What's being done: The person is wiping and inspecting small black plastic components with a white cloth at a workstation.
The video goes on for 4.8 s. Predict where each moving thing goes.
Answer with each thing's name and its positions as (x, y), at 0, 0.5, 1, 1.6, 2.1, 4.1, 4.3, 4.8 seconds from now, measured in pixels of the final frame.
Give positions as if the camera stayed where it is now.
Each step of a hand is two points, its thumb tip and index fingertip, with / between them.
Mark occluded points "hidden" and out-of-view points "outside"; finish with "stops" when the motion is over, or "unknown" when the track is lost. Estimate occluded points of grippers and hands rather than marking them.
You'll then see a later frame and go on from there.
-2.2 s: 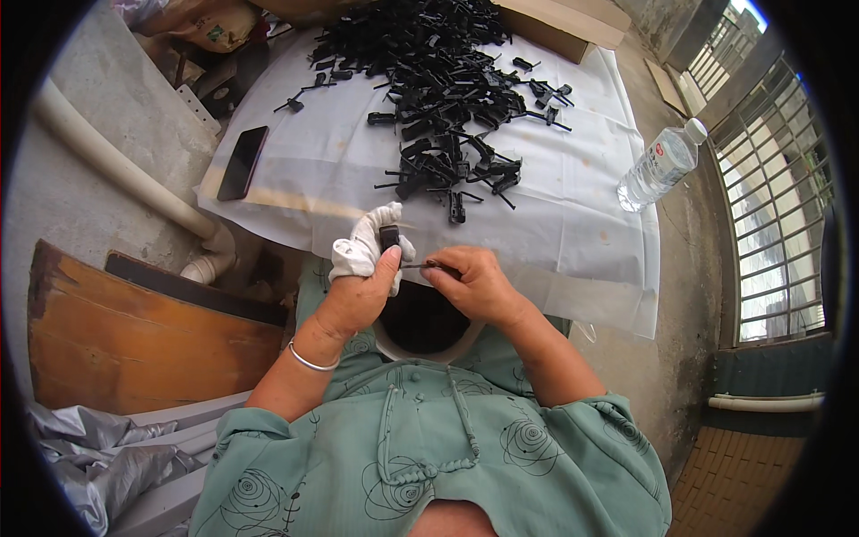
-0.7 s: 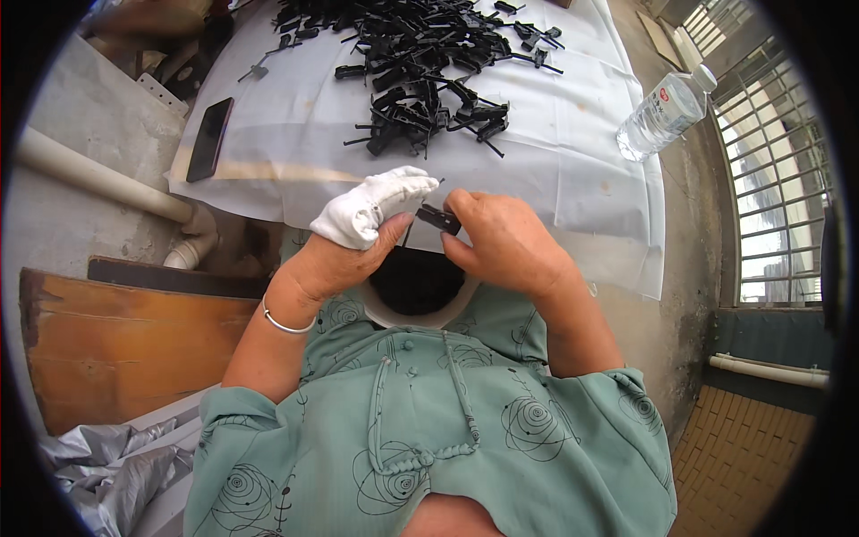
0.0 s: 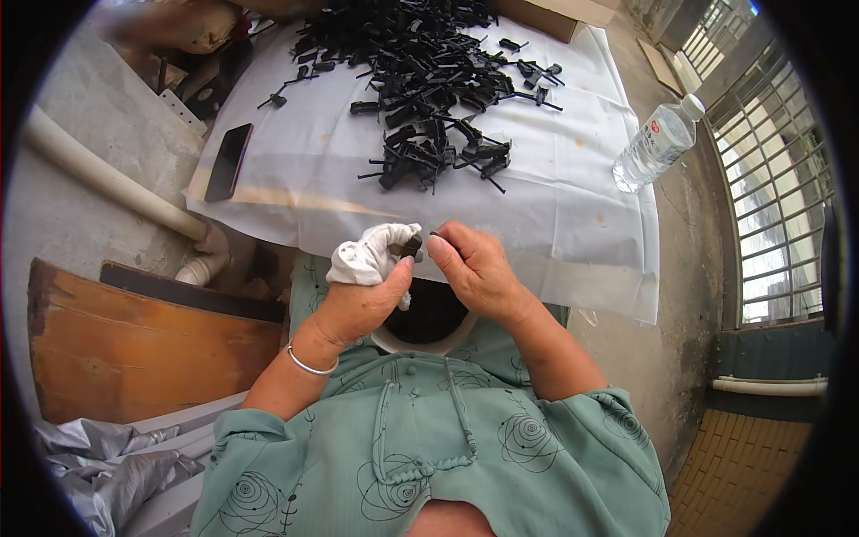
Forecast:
black plastic component: (411, 248) (407, 254) (403, 252) (408, 257) (426, 259) hidden hidden hidden
left hand: (410, 265)/(418, 239) (411, 263)/(409, 232) (404, 265)/(418, 234) (412, 270)/(423, 248) (425, 272)/(433, 246) (424, 259)/(439, 231) stops
right hand: (427, 244)/(439, 252) (414, 248)/(417, 262) (420, 260)/(426, 253) (420, 258)/(424, 277) (436, 256)/(444, 266) (437, 249)/(443, 244) (434, 252)/(439, 259) (436, 253)/(439, 259)

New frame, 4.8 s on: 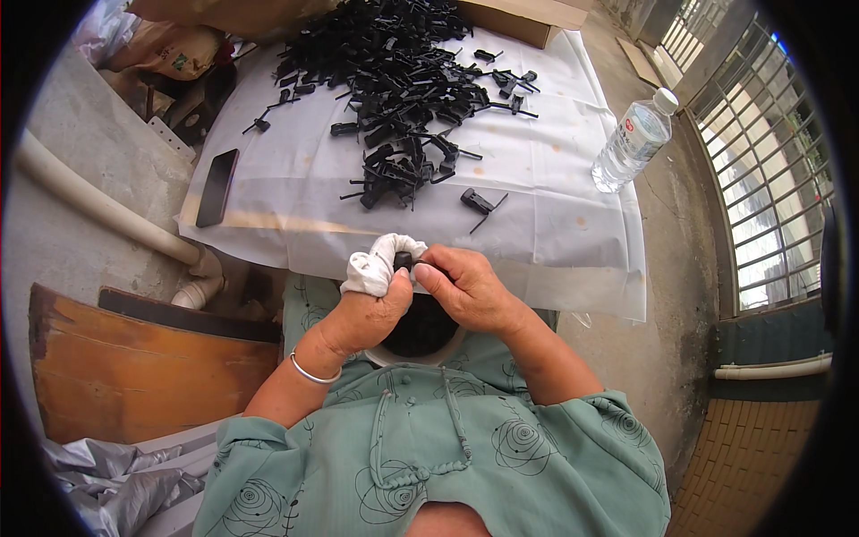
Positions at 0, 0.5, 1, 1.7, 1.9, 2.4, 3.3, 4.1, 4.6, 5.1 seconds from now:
black plastic component: (476, 201) (476, 201) (410, 248) (407, 260) (403, 255) (396, 263) hidden hidden hidden hidden
black plastic component: hidden hidden hidden hidden hidden (405, 193) (407, 189) (385, 247) (395, 270) (387, 260)
left hand: (407, 272)/(418, 249) (414, 273)/(418, 250) (409, 252)/(412, 232) (407, 266)/(408, 239) (406, 262)/(399, 233) (401, 278)/(412, 252) (383, 247)/(379, 231) (375, 243)/(382, 228) (389, 259)/(395, 241) (390, 273)/(389, 243)
right hand: (417, 267)/(421, 273) (458, 224)/(470, 227) (416, 280)/(430, 269) (412, 261)/(415, 274) (413, 257)/(412, 266) (409, 266)/(417, 261) (409, 200)/(423, 205) (417, 280)/(424, 271) (395, 257)/(411, 254) (395, 263)/(409, 274)

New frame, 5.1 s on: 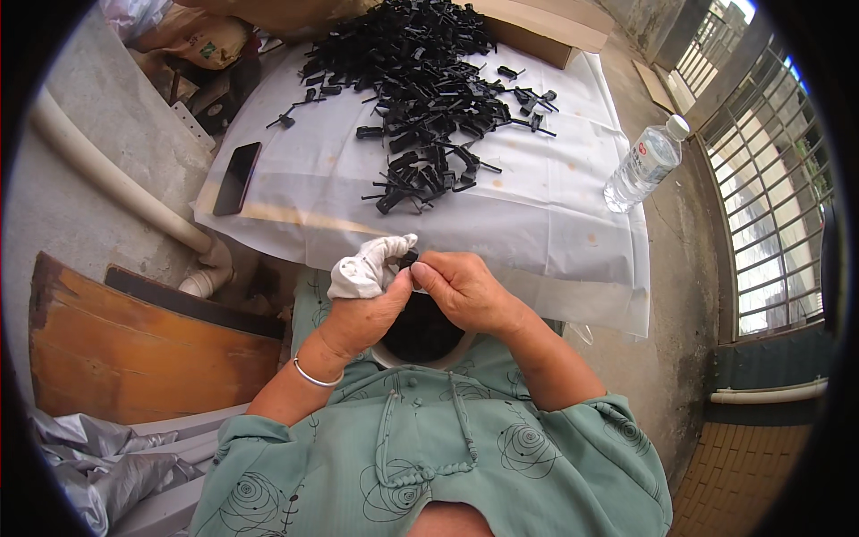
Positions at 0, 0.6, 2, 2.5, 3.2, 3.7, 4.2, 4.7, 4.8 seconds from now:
black plastic component: (389, 201) (389, 201) (389, 201) (382, 225) (392, 258) (390, 252) (398, 262) stops
left hand: (407, 274)/(408, 245) (405, 274)/(407, 247) (392, 274)/(394, 253) (380, 242)/(368, 223) (397, 274)/(398, 241) (398, 268)/(393, 235) (401, 279)/(414, 253) stops
right hand: (414, 265)/(426, 277) (409, 263)/(415, 278) (406, 259)/(415, 265) (409, 239)/(419, 244) (405, 265)/(415, 274) (412, 267)/(415, 271) (409, 274)/(417, 271) (412, 265)/(421, 279) (410, 269)/(419, 283)

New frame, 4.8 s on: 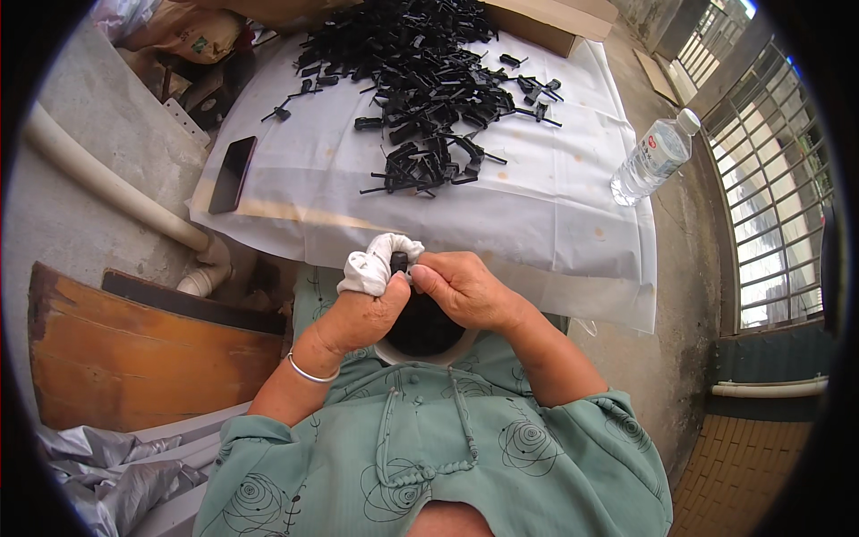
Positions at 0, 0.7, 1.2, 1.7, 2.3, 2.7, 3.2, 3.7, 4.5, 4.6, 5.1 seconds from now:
black plastic component: hidden (459, 194) (465, 197) (415, 239) (423, 257) (421, 262) (417, 270) (402, 264) (387, 252) (390, 253) (403, 269)
left hand: (404, 278)/(415, 252) (397, 244)/(409, 240) (398, 244)/(410, 241) (408, 245)/(411, 229) (423, 270)/(418, 250) (418, 307)/(415, 247) (418, 294)/(416, 261) (407, 281)/(406, 251) (402, 264)/(401, 229) (403, 264)/(402, 229) (412, 285)/(422, 256)
right hand: (415, 267)/(424, 281) (462, 209)/(465, 200) (461, 218)/(469, 218) (416, 281)/(429, 272) (409, 260)/(416, 238) (407, 306)/(406, 292) (412, 283)/(433, 272) (415, 272)/(427, 277) (433, 283)/(429, 271) (434, 279)/(431, 267) (418, 282)/(423, 276)

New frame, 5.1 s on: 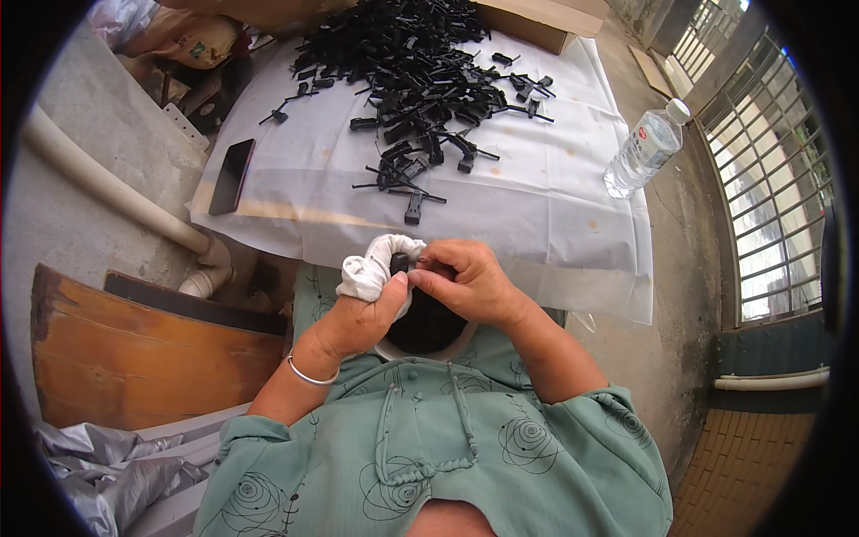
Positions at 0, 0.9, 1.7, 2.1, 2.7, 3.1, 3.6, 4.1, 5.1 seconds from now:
black plastic component: (413, 207) (403, 217) (403, 250) (382, 235) (393, 251) hidden hidden hidden hidden
black plastic component: hidden hidden hidden hidden hidden hidden (417, 211) (415, 233) (405, 249)
left hand: (407, 279)/(417, 250) (399, 256)/(391, 237) (405, 265)/(406, 241) (393, 250)/(386, 224) (399, 267)/(409, 241) (395, 261)/(397, 234) (382, 220)/(399, 218) (405, 237)/(409, 219) (410, 260)/(413, 227)
right hand: (413, 276)/(419, 270) (435, 216)/(446, 217) (410, 252)/(422, 262) (417, 253)/(419, 254) (411, 258)/(417, 265) (423, 215)/(432, 221) (433, 239)/(433, 233) (425, 263)/(437, 254) (419, 253)/(423, 263)

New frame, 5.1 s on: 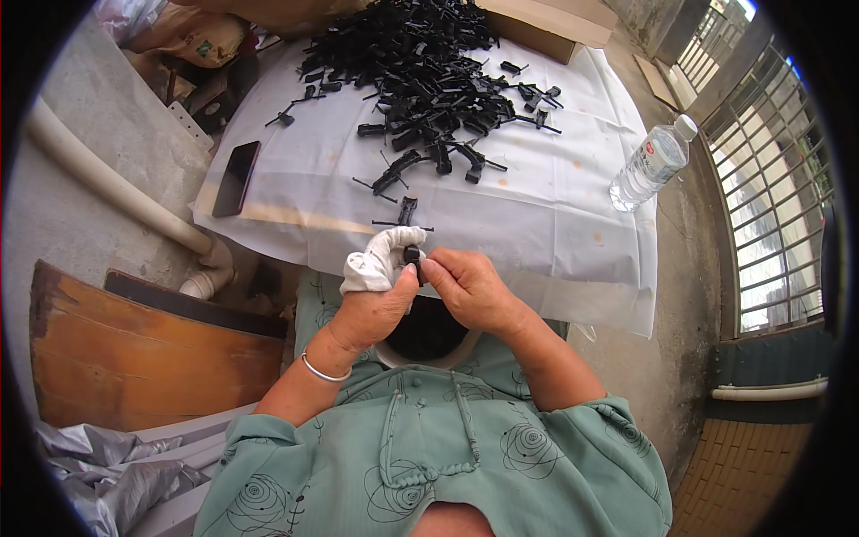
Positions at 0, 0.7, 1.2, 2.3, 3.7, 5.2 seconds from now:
black plastic component: (412, 258) (409, 266) (398, 255) (400, 279) hidden hidden
black plastic component: (407, 211) (407, 211) (407, 211) (407, 211) (405, 259) (383, 262)
left hand: (417, 270)/(421, 236) (409, 274)/(418, 242) (398, 265)/(405, 234) (400, 279)/(404, 254) (410, 267)/(409, 239) (391, 269)/(393, 246)
right hand: (426, 263)/(429, 272) (412, 265)/(416, 274) (422, 278)/(424, 271) (424, 248)/(433, 254) (410, 258)/(418, 275) (395, 257)/(407, 268)

